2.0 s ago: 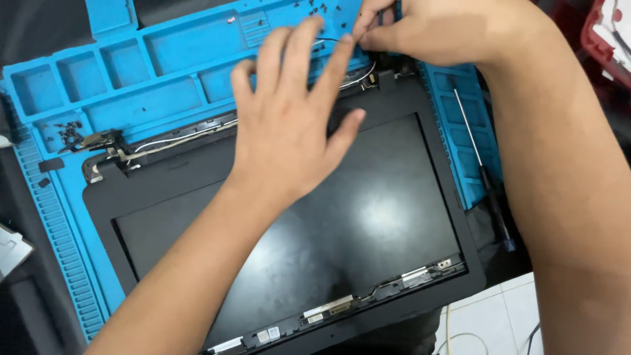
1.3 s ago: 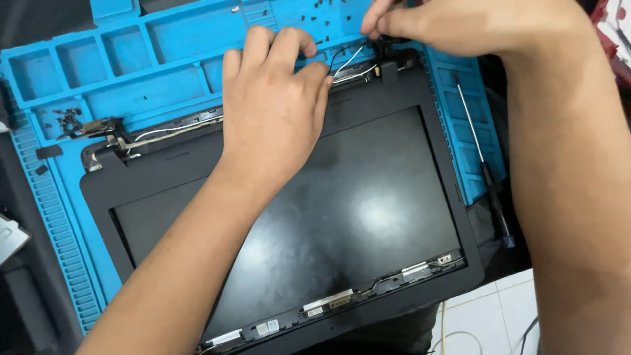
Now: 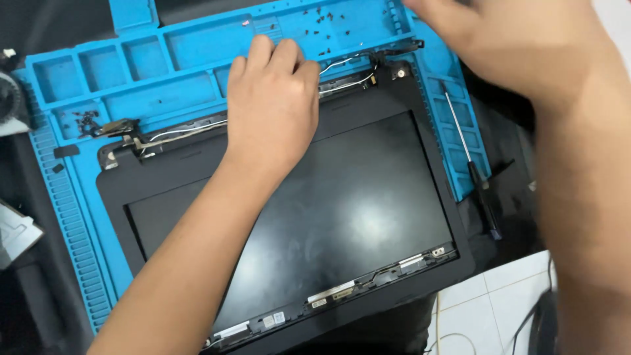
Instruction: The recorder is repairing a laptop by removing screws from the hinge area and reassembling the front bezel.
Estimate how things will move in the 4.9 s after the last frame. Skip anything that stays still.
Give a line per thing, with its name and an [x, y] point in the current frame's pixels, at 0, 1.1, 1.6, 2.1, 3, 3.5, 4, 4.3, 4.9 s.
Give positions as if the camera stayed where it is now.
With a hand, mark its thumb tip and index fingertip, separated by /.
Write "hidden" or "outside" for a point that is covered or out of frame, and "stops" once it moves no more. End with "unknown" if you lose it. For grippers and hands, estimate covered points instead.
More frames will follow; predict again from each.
black Acer screen bezel: [284, 132] [284, 132] [285, 129] [280, 131] [268, 126] [259, 127] [217, 145] stops
thin black antenna wire: [340, 55] [343, 61] [343, 61] [343, 61] [343, 61] [343, 61] [364, 45] [367, 52] [344, 70]
thin white antenna wire: [337, 64] [335, 75] [335, 75] [335, 75] [335, 75] [335, 75] [358, 54] [358, 60] [335, 66]
left hand: [307, 83]/[304, 87] [177, 312]/[118, 277] [203, 334]/[165, 289] [198, 330]/[167, 292] [176, 310]/[168, 279] [185, 307]/[166, 268] [218, 324]/[182, 281] [292, 287]/[266, 225] [121, 145]/[69, 128]

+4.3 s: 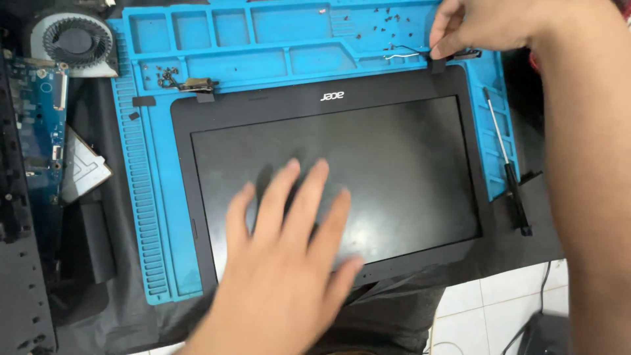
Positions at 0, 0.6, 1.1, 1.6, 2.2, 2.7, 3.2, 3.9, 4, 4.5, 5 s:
black Acer screen bezel: [332, 96] [332, 96] [321, 98] [330, 111] [332, 111] [345, 87] [389, 54] [348, 70] [343, 69] [346, 65] [344, 61]
thin black antenna wire: [412, 49] [389, 64] [390, 46] [395, 52] [395, 52] [395, 52] [395, 52] [462, 17] [465, 13] [464, 52] [466, 39]
thin white antenna wire: [404, 55] [384, 59] [388, 61] [388, 61] [388, 61] [388, 61] [388, 61] [444, 16] [444, 9] [458, 38] [465, 15]
left hand: [348, 254]/[328, 192] [193, 112]/[146, 93] [194, 126]/[150, 122] [194, 120]/[155, 123] [213, 144]/[164, 121] [178, 131]/[127, 86] [174, 116]/[143, 86] [167, 112]/[166, 95] [159, 111]/[165, 96] [155, 113]/[162, 97] [156, 113]/[168, 97]
right hand: [442, 51]/[436, 48] [417, 62]/[434, 54] [417, 47]/[442, 48] [441, 83]/[436, 55] [436, 92]/[432, 56] [465, 64]/[455, 39] [509, 16]/[497, 5] [500, 16]/[494, 3] [504, 12]/[494, 4] [502, 22]/[491, 27] [501, 14]/[493, 23]

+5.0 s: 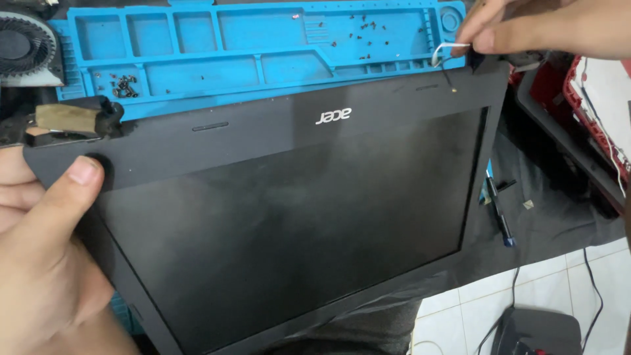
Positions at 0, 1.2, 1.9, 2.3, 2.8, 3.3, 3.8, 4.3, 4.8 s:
black Acer screen bezel: [333, 116] [323, 112] [314, 123] [303, 128] [318, 161] [318, 174] [298, 181] [290, 177] [291, 177]
laptop lid with LCD panel: [317, 222] [315, 221] [317, 229] [323, 233] [316, 254] stops
thin black antenna wire: [445, 69] [457, 14] [424, 56] [424, 56] [424, 56] [424, 56] [400, 62] [383, 67] [382, 70]
thin white antenna wire: [445, 45] [437, 27] [402, 71] [402, 71] [402, 71] [402, 71] [393, 74] [386, 75] [384, 76]
left hand: [94, 163]/[108, 140] [95, 165]/[103, 163] [142, 160]/[121, 122] [147, 172]/[58, 117] [216, 213]/[159, 154] [362, 131]/[341, 114] [369, 86]/[382, 46] [355, 120]/[348, 119] [351, 123]/[351, 117]
right hand: [474, 42]/[465, 48] [466, 21]/[471, 27] [430, 69]/[440, 31] [437, 126]/[470, 108] [458, 152]/[475, 152] [426, 152]/[427, 130] [415, 140]/[401, 117] [405, 143]/[390, 117] [400, 146]/[381, 118]

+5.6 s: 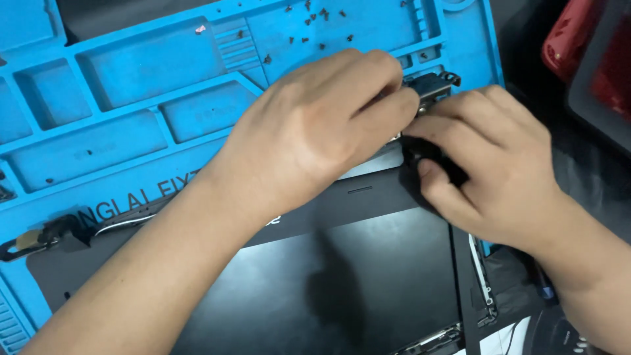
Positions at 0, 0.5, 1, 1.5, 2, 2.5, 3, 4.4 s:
thin black antenna wire: hidden hidden hidden hidden hidden [383, 176] [433, 157] [407, 152]
left hand: [379, 132]/[395, 111] [387, 129]/[387, 112] [378, 121]/[380, 109] [380, 139]/[395, 125] [391, 144]/[416, 124] [401, 155]/[426, 121] [363, 149]/[373, 137] [365, 151]/[349, 137]
right hand: [423, 164]/[406, 131] [424, 161]/[405, 131] [426, 165]/[405, 130] [422, 176]/[419, 139] [409, 182]/[415, 125] [412, 130]/[423, 118] [428, 126]/[433, 120] [427, 127]/[433, 121]

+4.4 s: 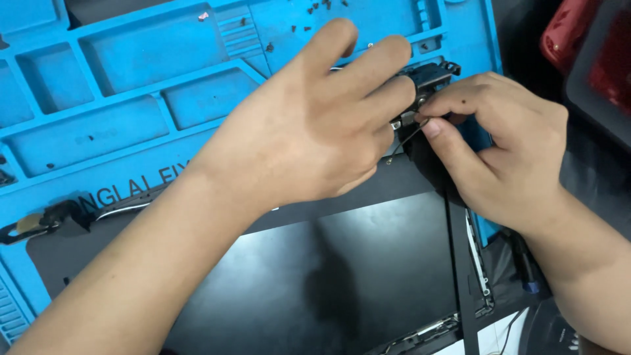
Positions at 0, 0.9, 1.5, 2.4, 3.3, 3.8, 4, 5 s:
thin black antenna wire: [408, 138] [401, 136] [341, 190] hidden [438, 154] [448, 157] [434, 170] [389, 70]
thin white antenna wire: [337, 68] [337, 68] [337, 68] [337, 68] [381, 102] [363, 60] stops
left hand: [364, 141]/[348, 127] [350, 128]/[349, 123] [376, 147]/[391, 124] [377, 151]/[401, 143] [340, 169]/[352, 132] [342, 165]/[361, 123] [346, 164]/[358, 121] [352, 155]/[356, 129]
right hand: [426, 116]/[432, 110] [420, 116]/[422, 106] [408, 143]/[396, 112] [408, 129]/[417, 104] [427, 124]/[428, 114] [422, 126]/[431, 120] [422, 129]/[428, 124] [419, 103]/[425, 103]

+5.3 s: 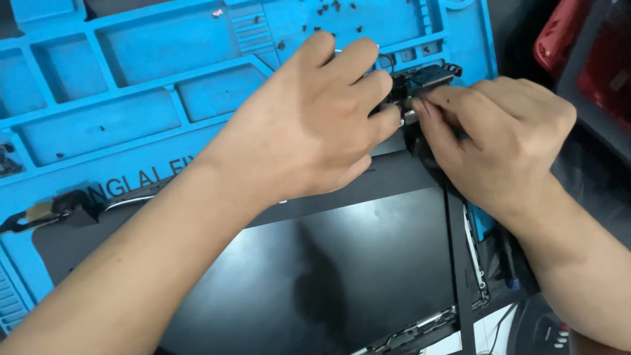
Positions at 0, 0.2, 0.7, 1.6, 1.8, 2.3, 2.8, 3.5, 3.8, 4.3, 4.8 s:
thin black antenna wire: [391, 64] [393, 62] [418, 106] [402, 55] [395, 55] [369, 40] [364, 40] [401, 51] [400, 50] [380, 57] [380, 57]
left hand: [361, 149]/[371, 120] [359, 152]/[376, 118] [355, 157]/[383, 117] [365, 164]/[395, 110] [360, 166]/[392, 113] [364, 113]/[349, 86] [356, 132]/[349, 128] [373, 139]/[377, 126] [369, 147]/[371, 129] [360, 152]/[356, 137] [364, 168]/[344, 161]
right hand: [420, 98]/[436, 102] [443, 110]/[458, 97] [423, 107]/[424, 85] [401, 72]/[414, 62] [396, 66]/[407, 54] [382, 70]/[405, 44] [384, 79]/[409, 47] [391, 75]/[404, 40] [400, 72]/[413, 38] [451, 58]/[449, 29] [428, 128]/[413, 107]

